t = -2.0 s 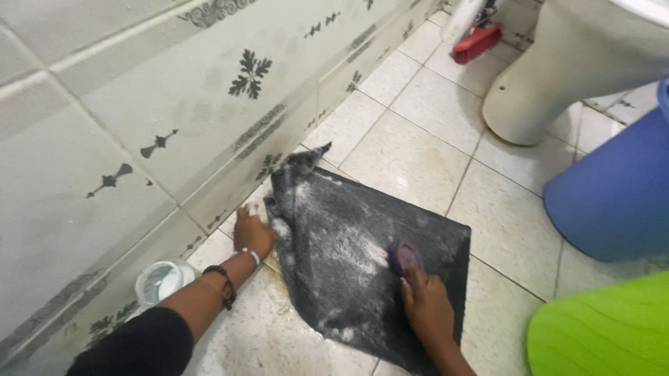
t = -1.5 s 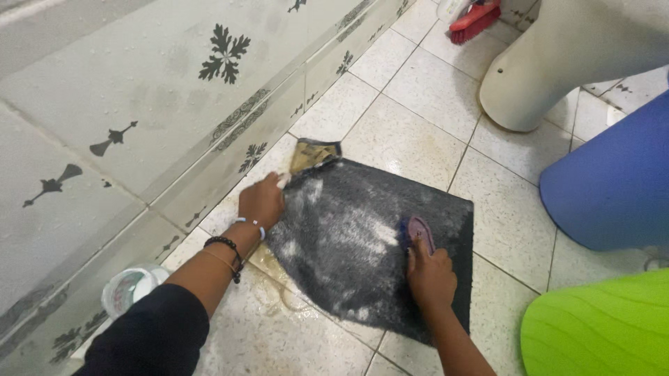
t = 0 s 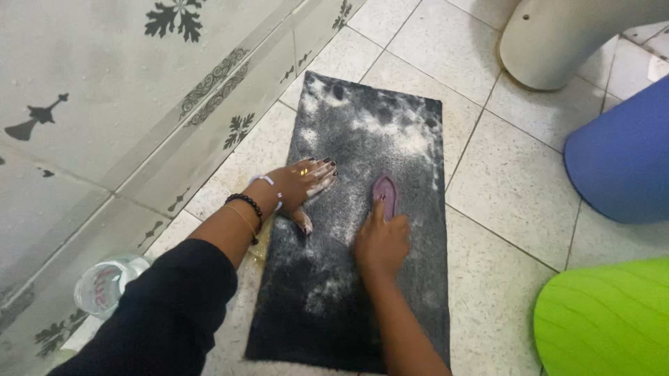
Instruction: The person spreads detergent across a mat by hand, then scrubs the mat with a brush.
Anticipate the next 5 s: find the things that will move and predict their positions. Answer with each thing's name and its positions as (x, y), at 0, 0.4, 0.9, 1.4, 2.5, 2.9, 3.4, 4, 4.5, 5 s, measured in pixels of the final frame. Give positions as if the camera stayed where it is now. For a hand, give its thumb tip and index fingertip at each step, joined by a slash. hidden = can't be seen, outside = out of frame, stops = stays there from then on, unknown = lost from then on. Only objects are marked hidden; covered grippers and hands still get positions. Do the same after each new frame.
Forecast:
dark gray rectangular mat: (358, 214) (365, 201) (363, 248) (363, 225) (360, 219) (360, 219) (360, 219) (355, 210) (355, 210) (356, 202)
purple scrub brush: (385, 201) (393, 186) (337, 264) (345, 209) (295, 233) (306, 220) (324, 214) (327, 188) (322, 231) (332, 213)
left hand: (308, 234)/(331, 179) (315, 362)/(315, 298) (289, 373)/(278, 315) (275, 312)/(231, 267) (276, 312)/(220, 262) (275, 315)/(219, 264) (277, 311)/(224, 263) (294, 296)/(254, 231) (297, 317)/(241, 248) (299, 315)/(240, 245)
right hand: (369, 220)/(381, 204) (375, 206)/(391, 191) (333, 290)/(340, 264) (331, 232)/(341, 212) (291, 253)/(303, 244) (302, 250)/(305, 237) (313, 242)/(317, 221) (319, 206)/(331, 188) (330, 255)/(336, 248) (329, 250)/(333, 234)

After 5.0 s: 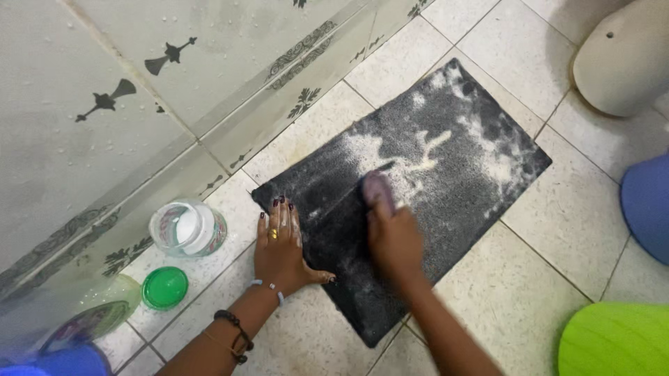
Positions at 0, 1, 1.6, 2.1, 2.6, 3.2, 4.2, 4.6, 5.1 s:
dark gray rectangular mat: (405, 190) (405, 179) (403, 177) (405, 172) (410, 174) stops
purple scrub brush: (378, 196) (381, 188) (345, 241) (411, 202) (452, 208) (433, 233) (491, 202) (447, 210) (450, 207)
left hand: (331, 280)/(290, 208) (343, 278)/(321, 210) (338, 283)/(313, 206) (333, 284)/(311, 205) (335, 284)/(312, 204) (345, 299)/(337, 259) (339, 301)/(324, 226) (341, 302)/(316, 225) (342, 309)/(315, 221)
right hand: (369, 228)/(374, 215) (367, 211)/(377, 193) (355, 253)/(358, 238) (402, 218)/(403, 232) (425, 232)/(420, 221) (414, 257)/(424, 241) (464, 223)/(466, 218) (454, 233)/(452, 223) (430, 228)/(435, 230)

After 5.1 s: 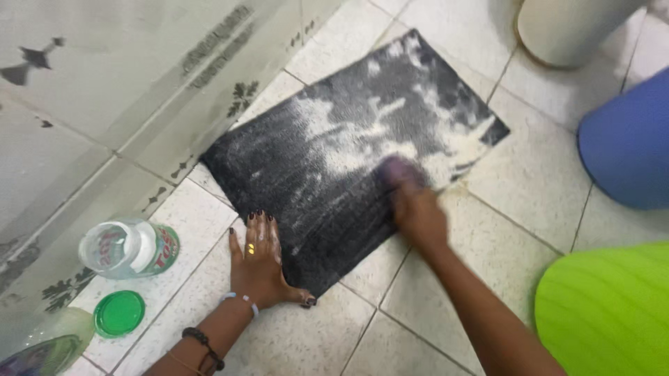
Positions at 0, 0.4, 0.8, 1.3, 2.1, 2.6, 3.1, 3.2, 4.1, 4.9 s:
dark gray rectangular mat: (358, 157) (358, 157) (349, 152) (374, 193) (384, 206) (392, 211) (392, 211) (392, 211) (381, 208) (376, 198)
purple scrub brush: (402, 178) (353, 194) (331, 194) (379, 211) (234, 173) (302, 263) (317, 234) (340, 213) (369, 174) (350, 124)
left hand: (311, 302)/(269, 219) (312, 301)/(268, 218) (309, 299)/(269, 220) (310, 295)/(270, 240) (304, 329)/(261, 269) (301, 290)/(279, 227) (300, 302)/(269, 216) (301, 302)/(270, 216) (289, 261)/(259, 181) (283, 258)/(257, 174)
right hand: (386, 202)/(393, 203) (354, 209)/(361, 209) (333, 212)/(343, 206) (369, 238)/(378, 217) (233, 202)/(236, 179) (307, 289)/(312, 264) (344, 233)/(353, 224) (348, 234)/(352, 222) (361, 199)/(372, 203) (336, 137)/(348, 144)

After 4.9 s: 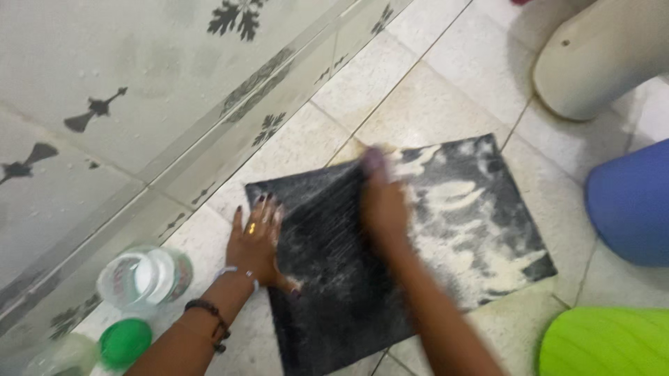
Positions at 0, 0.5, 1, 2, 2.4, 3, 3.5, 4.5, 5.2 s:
dark gray rectangular mat: (399, 249) (396, 254) (395, 250) (386, 235) (397, 243) stops
purple scrub brush: (376, 169) (465, 165) (484, 200) (398, 238) (400, 270) (445, 238) (335, 220) (494, 155) (510, 187)
left hand: (296, 297)/(278, 207) (295, 293)/(277, 205) (297, 291)/(278, 207) (343, 324)/(322, 254) (337, 332)/(321, 255) (323, 337)/(308, 246) (330, 328)/(310, 245) (310, 299)/(308, 246) (295, 292)/(297, 241)
right hand: (362, 181)/(371, 187) (443, 173)/(444, 162) (459, 201)/(456, 205) (393, 257)/(398, 261) (406, 282)/(413, 288) (450, 261)/(450, 265) (340, 243)/(336, 231) (484, 162)/(493, 161) (497, 199)/(509, 191)

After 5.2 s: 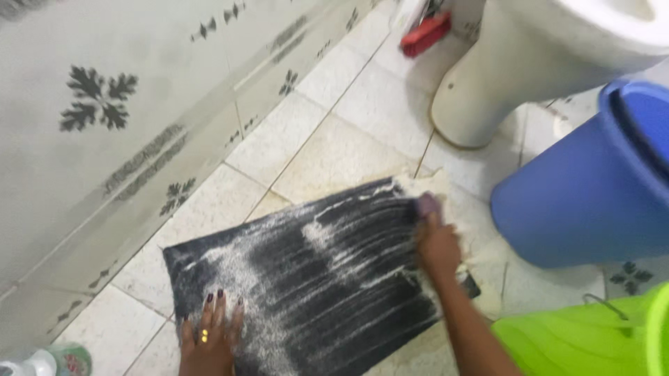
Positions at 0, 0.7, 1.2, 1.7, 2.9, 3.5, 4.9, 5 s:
dark gray rectangular mat: (319, 284) (319, 284) (319, 284) (319, 284) (329, 296) (324, 302) (331, 300) (323, 301)
purple scrub brush: (429, 212) (422, 231) (334, 300) (469, 239) (303, 311) (267, 362) outside outside
left hand: (240, 352)/(238, 296) outside/(239, 299) (240, 368)/(239, 305) outside/(240, 294) outside/(239, 328) outside/(237, 360) outside/(219, 343) outside/(216, 341)
right hand: (419, 224)/(429, 215) (418, 247)/(425, 236) (336, 320)/(341, 308) (457, 241)/(473, 244) (302, 331)/(320, 332) outside/(268, 365) outside outside/(289, 375)

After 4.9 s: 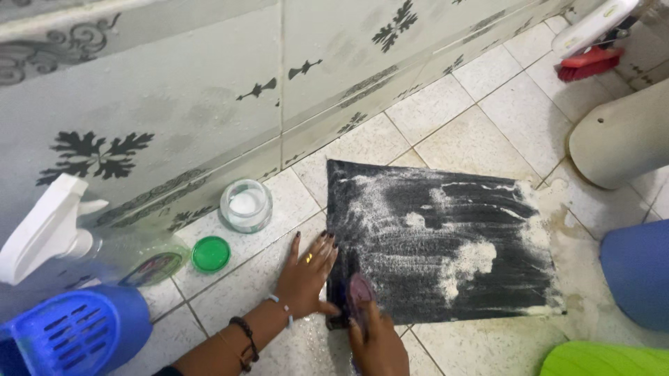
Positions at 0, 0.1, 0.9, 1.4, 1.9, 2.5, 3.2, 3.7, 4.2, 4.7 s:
purple scrub brush: (361, 299) (367, 289) (347, 226) (356, 241) (352, 285) (356, 209) (432, 249) (399, 258) (366, 260) (423, 248)
left hand: (336, 312)/(333, 244) (343, 307)/(335, 241) (332, 294)/(336, 246) (335, 304)/(335, 242) (330, 312)/(337, 241) (334, 316)/(337, 247) (348, 322)/(342, 245) (349, 320)/(339, 243) (346, 318)/(336, 239) (340, 270)/(333, 204)
right hand: (352, 325)/(367, 293) (363, 312)/(377, 291) (334, 240)/(342, 219) (347, 261)/(353, 240) (343, 310)/(349, 283) (343, 228)/(351, 204) (428, 263)/(433, 257) (403, 269)/(408, 280) (372, 269)/(383, 282) (416, 261)/(433, 242)

